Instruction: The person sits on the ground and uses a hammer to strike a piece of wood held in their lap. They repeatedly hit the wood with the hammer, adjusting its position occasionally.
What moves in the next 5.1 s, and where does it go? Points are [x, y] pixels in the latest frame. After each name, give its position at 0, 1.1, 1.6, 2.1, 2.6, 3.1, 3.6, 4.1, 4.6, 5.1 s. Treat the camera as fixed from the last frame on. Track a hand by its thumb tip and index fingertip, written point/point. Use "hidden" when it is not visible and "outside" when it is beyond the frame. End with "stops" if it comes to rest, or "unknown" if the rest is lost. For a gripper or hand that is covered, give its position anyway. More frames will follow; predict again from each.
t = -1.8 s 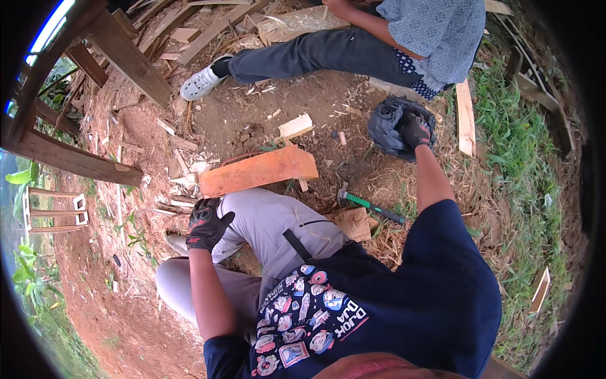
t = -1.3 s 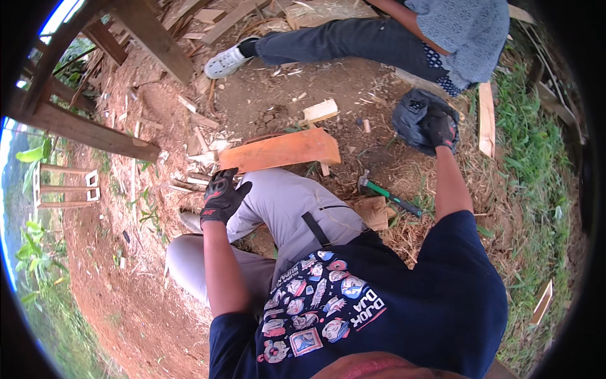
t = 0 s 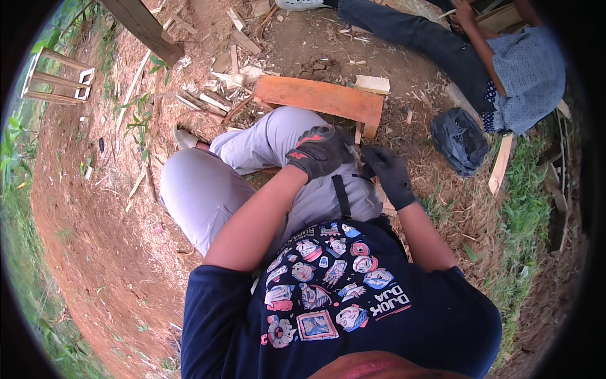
green-handled claw hammer: hidden [416, 155] [412, 163] [412, 165] [411, 163] [411, 163] [411, 161] [410, 162] [413, 158] [416, 130]
left hand: [349, 154]/[346, 142] [352, 107]/[352, 103] [364, 99]/[369, 95] [359, 107]/[363, 102] [359, 104]/[363, 99] [361, 105]/[364, 99] [362, 104]/[363, 99] [363, 103]/[364, 96] [366, 101]/[366, 98] [375, 101]/[378, 99]
right hand: [369, 156]/[368, 155] [418, 180]/[421, 175] [416, 179]/[416, 184] [415, 180]/[415, 186] [413, 181]/[415, 184] [413, 180]/[414, 185] [414, 179]/[414, 183] [415, 178]/[414, 183] [415, 177]/[418, 176] [423, 160]/[423, 151]

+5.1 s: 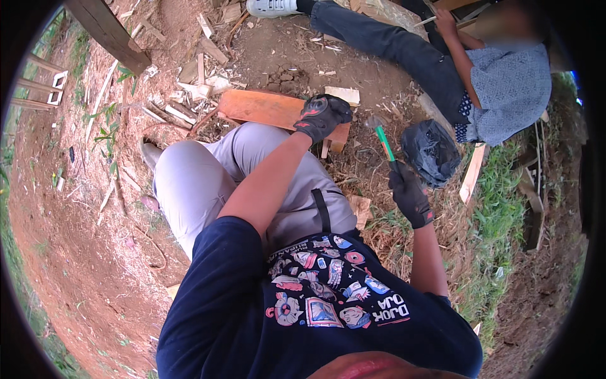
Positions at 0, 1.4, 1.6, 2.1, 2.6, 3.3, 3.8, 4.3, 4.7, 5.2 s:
green-handled claw hammer: [386, 147] [377, 136] [386, 127] [385, 135] [370, 132] [371, 135] [395, 125] [461, 145] [444, 141] [372, 141]
left hand: [345, 116]/[348, 114] [353, 119]/[352, 117] [349, 119]/[349, 115] [332, 115]/[344, 104] [334, 114]/[344, 108] [334, 113]/[342, 106] [330, 110]/[326, 103] [324, 107]/[322, 106] stops
right hand: [392, 177]/[393, 168] [384, 169]/[388, 153] [381, 165]/[384, 151] [389, 169]/[391, 157] [380, 169]/[383, 151] [379, 172]/[381, 160] [386, 164]/[392, 154] [409, 163]/[409, 151] [396, 163]/[396, 154] [379, 172]/[379, 167]

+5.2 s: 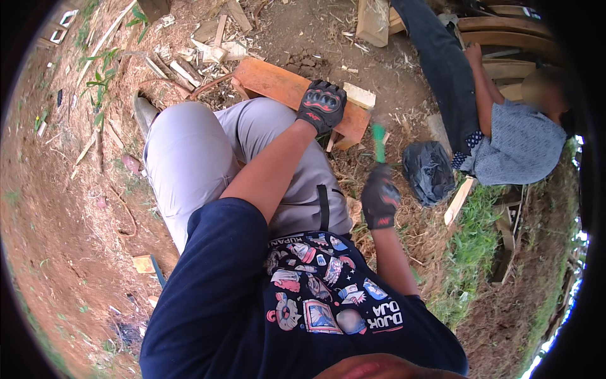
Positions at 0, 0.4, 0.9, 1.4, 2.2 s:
green-handled claw hammer: [380, 145] [374, 143] [379, 133] [402, 113] [369, 180]
left hand: [338, 100]/[336, 97] [339, 101]/[336, 99] [335, 101]/[333, 98] [334, 99]/[332, 96] [314, 129]/[331, 92]
right hand: [380, 177]/[381, 172] [374, 169]/[378, 165] [385, 162]/[389, 158] [395, 155]/[400, 153] [365, 197]/[368, 200]

